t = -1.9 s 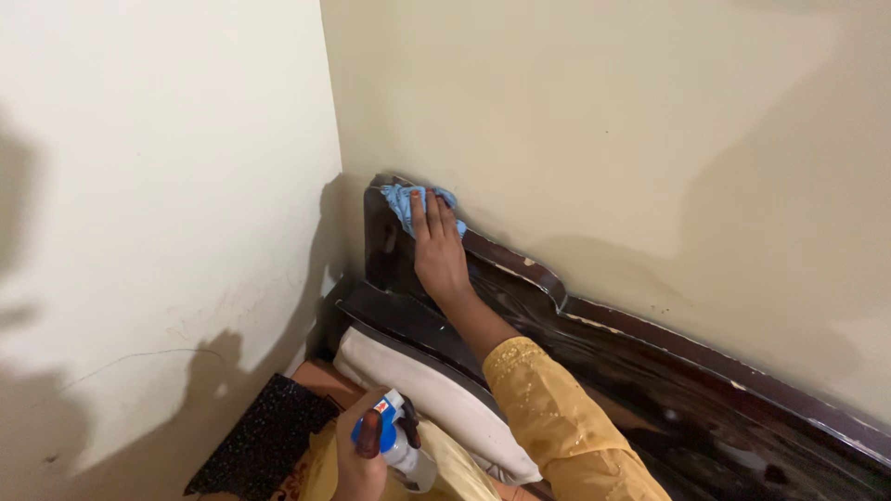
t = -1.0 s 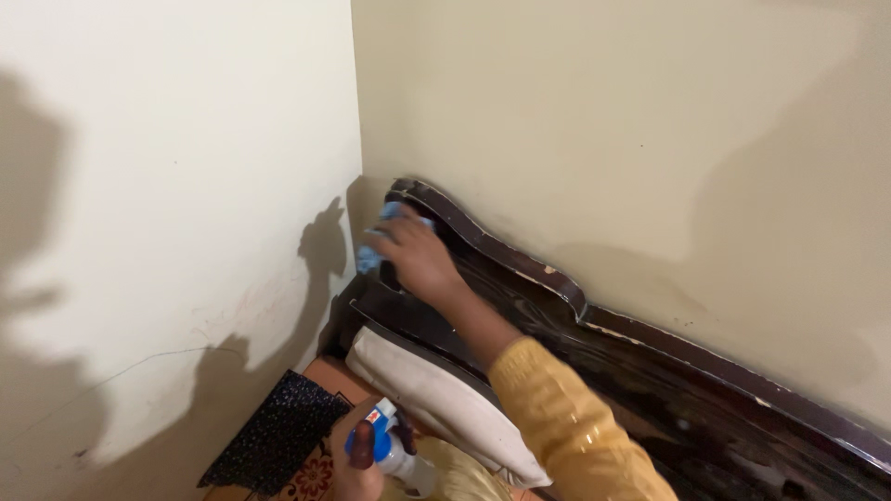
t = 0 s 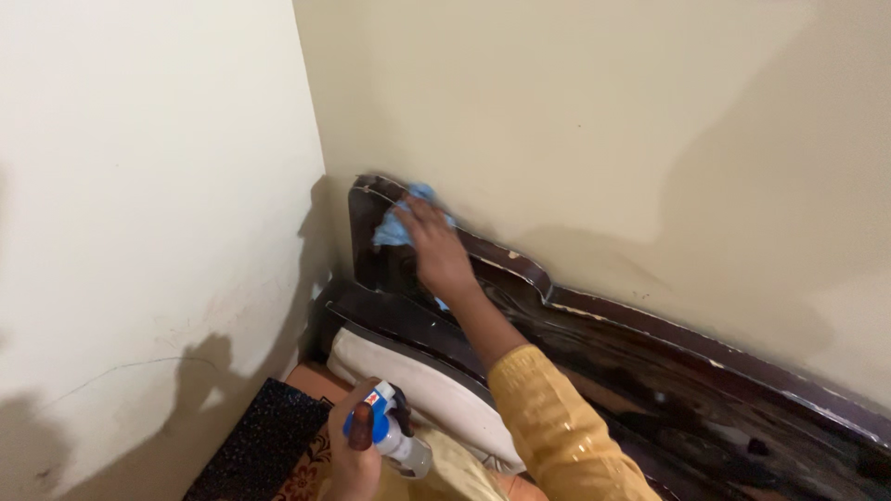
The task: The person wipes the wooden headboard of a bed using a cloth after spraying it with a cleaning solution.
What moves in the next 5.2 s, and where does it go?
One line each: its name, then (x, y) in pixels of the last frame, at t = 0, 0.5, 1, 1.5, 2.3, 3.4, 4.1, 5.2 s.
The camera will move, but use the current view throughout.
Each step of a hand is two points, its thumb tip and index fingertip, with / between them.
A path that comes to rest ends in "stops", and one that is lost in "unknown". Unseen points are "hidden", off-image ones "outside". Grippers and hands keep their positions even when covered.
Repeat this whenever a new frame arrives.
light blue cloth: (409, 220) (501, 276) (511, 270) (570, 360) (618, 425) (573, 441) (562, 449) outside
spray bottle with blue trigger head: (391, 437) (414, 453) (466, 472) (509, 494) (507, 471) (457, 404) (488, 434) outside
left hand: (358, 406)/(395, 402) (393, 417)/(420, 415) (453, 432)/(460, 420) (493, 448)/(511, 450) (498, 378)/(516, 403) (504, 356)/(496, 398) (538, 391)/(544, 426) outside
right hand: (426, 244)/(400, 209) (522, 307)/(509, 262) (538, 293)/(520, 254) (588, 349)/(568, 335) (677, 416)/(655, 405) (632, 488)/(623, 477) (601, 458)/(642, 443) outside

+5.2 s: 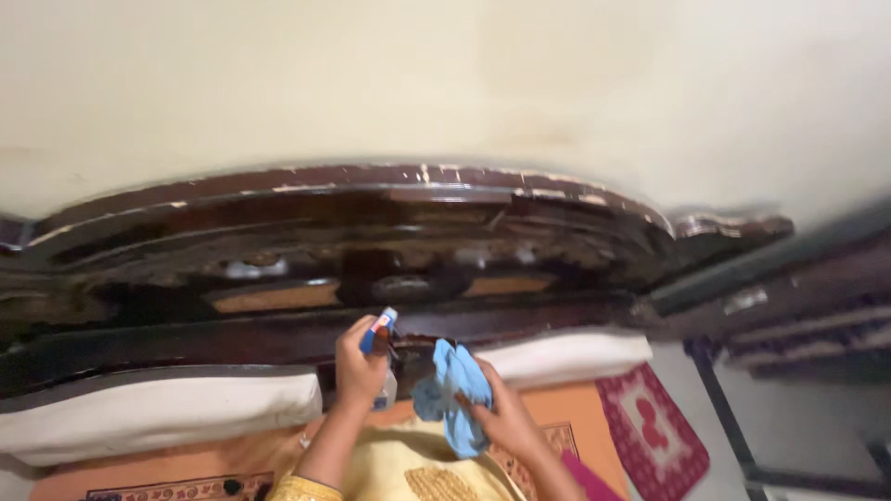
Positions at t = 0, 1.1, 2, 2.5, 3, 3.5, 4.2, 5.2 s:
light blue cloth: (457, 392) (491, 353) (426, 239) (544, 244) (425, 257) (541, 255) (511, 234) (410, 232)
spray bottle with blue trigger head: (381, 365) (407, 392) (391, 418) (388, 411) (400, 406) (405, 411) (411, 409) (388, 410)
left hand: (389, 327)/(382, 334) (413, 361)/(404, 355) (379, 384)/(377, 377) (378, 379)/(380, 380) (391, 372)/(392, 380) (397, 374)/(396, 373) (402, 373)/(404, 378) (372, 376)/(374, 371)
right hand: (468, 401)/(469, 354) (497, 347)/(510, 331) (425, 259)/(407, 241) (535, 253)/(553, 233) (426, 252)/(449, 240) (557, 242)/(562, 235) (505, 266)/(506, 232) (389, 277)/(364, 243)

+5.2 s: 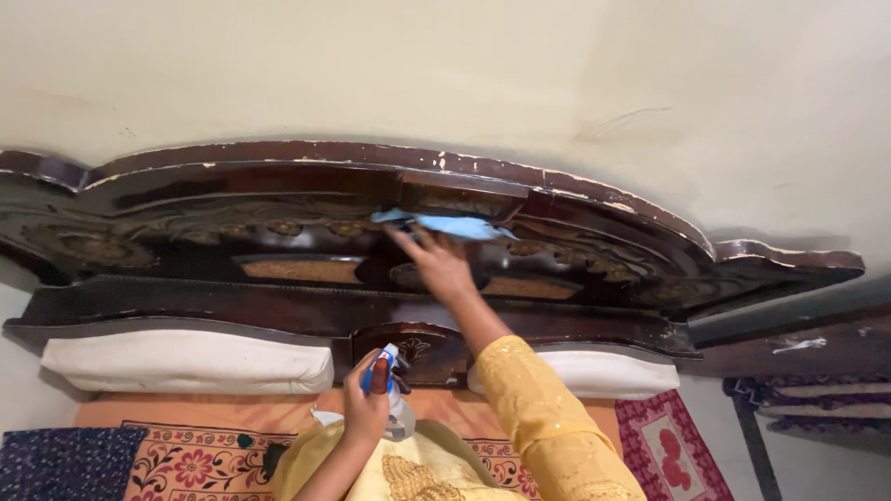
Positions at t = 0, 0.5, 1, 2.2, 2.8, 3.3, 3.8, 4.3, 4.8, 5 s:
light blue cloth: (445, 225) (514, 219) (456, 211) (519, 228) (360, 227) (515, 243) (394, 225) (521, 248) (426, 238) (387, 227)
spray bottle with blue trigger head: (394, 397) (398, 388) (395, 391) (405, 393) (398, 398) (397, 396) (382, 408) (375, 405) (363, 412) (346, 414)
left hand: (384, 362)/(388, 356) (394, 354)/(396, 361) (387, 360)/(391, 350) (397, 360)/(404, 362) (386, 368)/(402, 374) (388, 364)/(397, 367) (362, 378)/(373, 368) (359, 376)/(361, 364) (348, 384)/(356, 368) (330, 386)/(353, 383)
right hand: (418, 267)/(399, 230) (517, 220)/(543, 209) (416, 214)/(412, 176) (523, 234)/(548, 198) (392, 220)/(382, 209) (542, 245)/(545, 225) (407, 225)/(438, 210) (533, 238)/(554, 244) (443, 228)/(472, 236) (405, 223)/(424, 218)

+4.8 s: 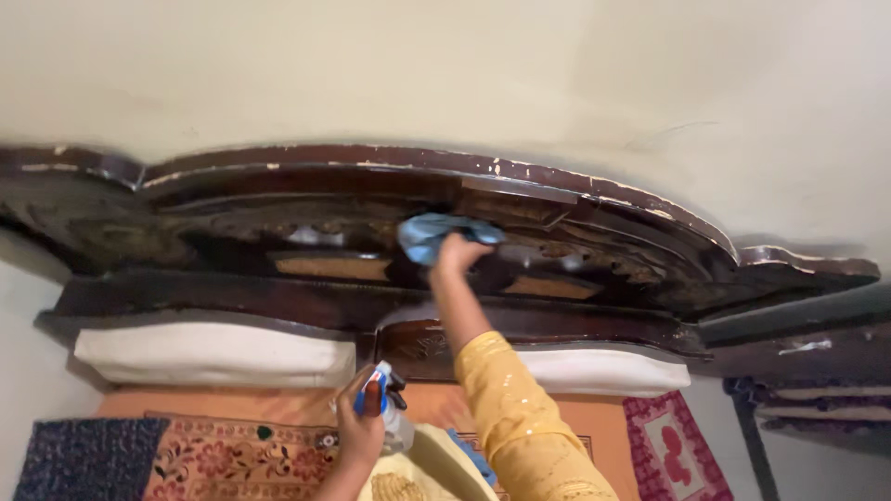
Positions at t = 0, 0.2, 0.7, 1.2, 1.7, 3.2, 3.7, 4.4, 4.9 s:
light blue cloth: (440, 235) (402, 224) (541, 257) (512, 248) (511, 246) (508, 225) (490, 190) (565, 230) (514, 228)
spray bottle with blue trigger head: (388, 412) (372, 414) (380, 407) (435, 375) (425, 314) (440, 313) (448, 324) (456, 333) (463, 339)
left hand: (375, 384)/(379, 368) (357, 387)/(377, 383) (370, 377)/(381, 378) (424, 358)/(428, 350) (403, 324)/(425, 303) (428, 307)/(438, 284) (431, 315)/(446, 295) (441, 323)/(455, 296) (451, 326)/(460, 302)
right hand: (458, 226)/(486, 234) (421, 220)/(439, 216) (553, 252)/(571, 259) (465, 274)/(469, 253) (479, 255)/(484, 242) (483, 231)/(494, 220) (445, 205)/(456, 187) (534, 224)/(554, 217) (496, 240)/(498, 227)

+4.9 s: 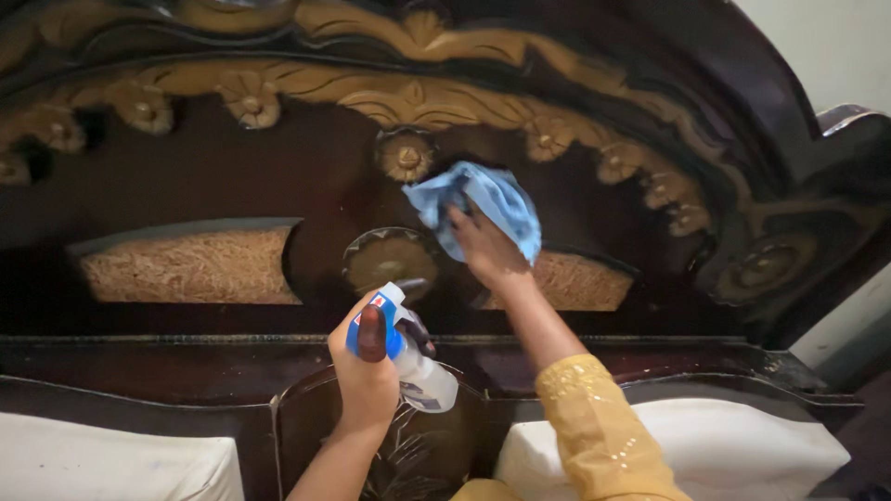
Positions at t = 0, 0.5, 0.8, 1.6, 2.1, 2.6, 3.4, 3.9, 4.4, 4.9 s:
light blue cloth: (479, 206) (569, 173) (572, 215) (657, 204) (664, 111) (677, 224) (610, 267) (631, 342) (622, 341) (624, 336)
spray bottle with blue trigger head: (409, 362) (423, 372) (432, 386) (432, 402) (441, 408) (431, 410) (431, 417) (434, 427) (384, 458) (392, 479)
left hand: (369, 310)/(398, 297) (381, 318)/(410, 305) (377, 342)/(422, 338) (384, 354)/(428, 358) (399, 364)/(432, 374) (382, 368)/(422, 374) (381, 381)/(419, 377) (419, 386)/(422, 398) (359, 425)/(364, 433) (381, 460)/(359, 446)
right hand: (457, 234)/(454, 208) (570, 164)/(615, 162) (549, 183)/(582, 167) (676, 199)/(708, 207) (595, 131)/(623, 94) (647, 190)/(696, 206) (584, 265)/(608, 258) (635, 332)/(649, 334) (628, 335)/(634, 339) (631, 331)/(637, 335)

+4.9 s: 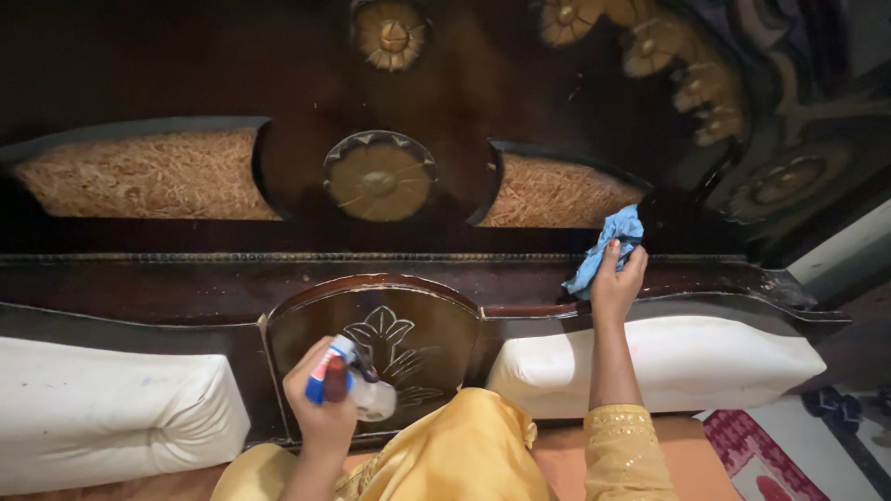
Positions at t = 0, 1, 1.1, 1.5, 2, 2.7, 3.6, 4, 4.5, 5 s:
light blue cloth: (607, 248) (484, 196) (492, 207) (500, 103) (427, 136) (597, 149) (489, 223) (567, 185) (610, 224) (479, 230)
spray bottle with blue trigger head: (356, 385) (351, 411) (353, 410) (348, 419) (362, 417) (376, 412) (379, 419) (371, 423) (363, 421) (346, 438)
left hand: (343, 369)/(323, 353) (288, 386)/(345, 369) (293, 383)/(346, 370) (291, 385)/(337, 369) (315, 378)/(356, 372) (334, 374)/(378, 377) (338, 378)/(380, 382) (326, 382)/(373, 386) (317, 386)/(363, 389) (296, 401)/(341, 400)
right hand: (615, 243)/(621, 247) (463, 221)/(456, 180) (472, 227)/(462, 190) (463, 103)/(495, 60) (388, 147)/(401, 101) (592, 138)/(622, 104) (467, 244)/(465, 215) (538, 190)/(591, 158) (595, 215)/(614, 223) (483, 206)/(473, 210)

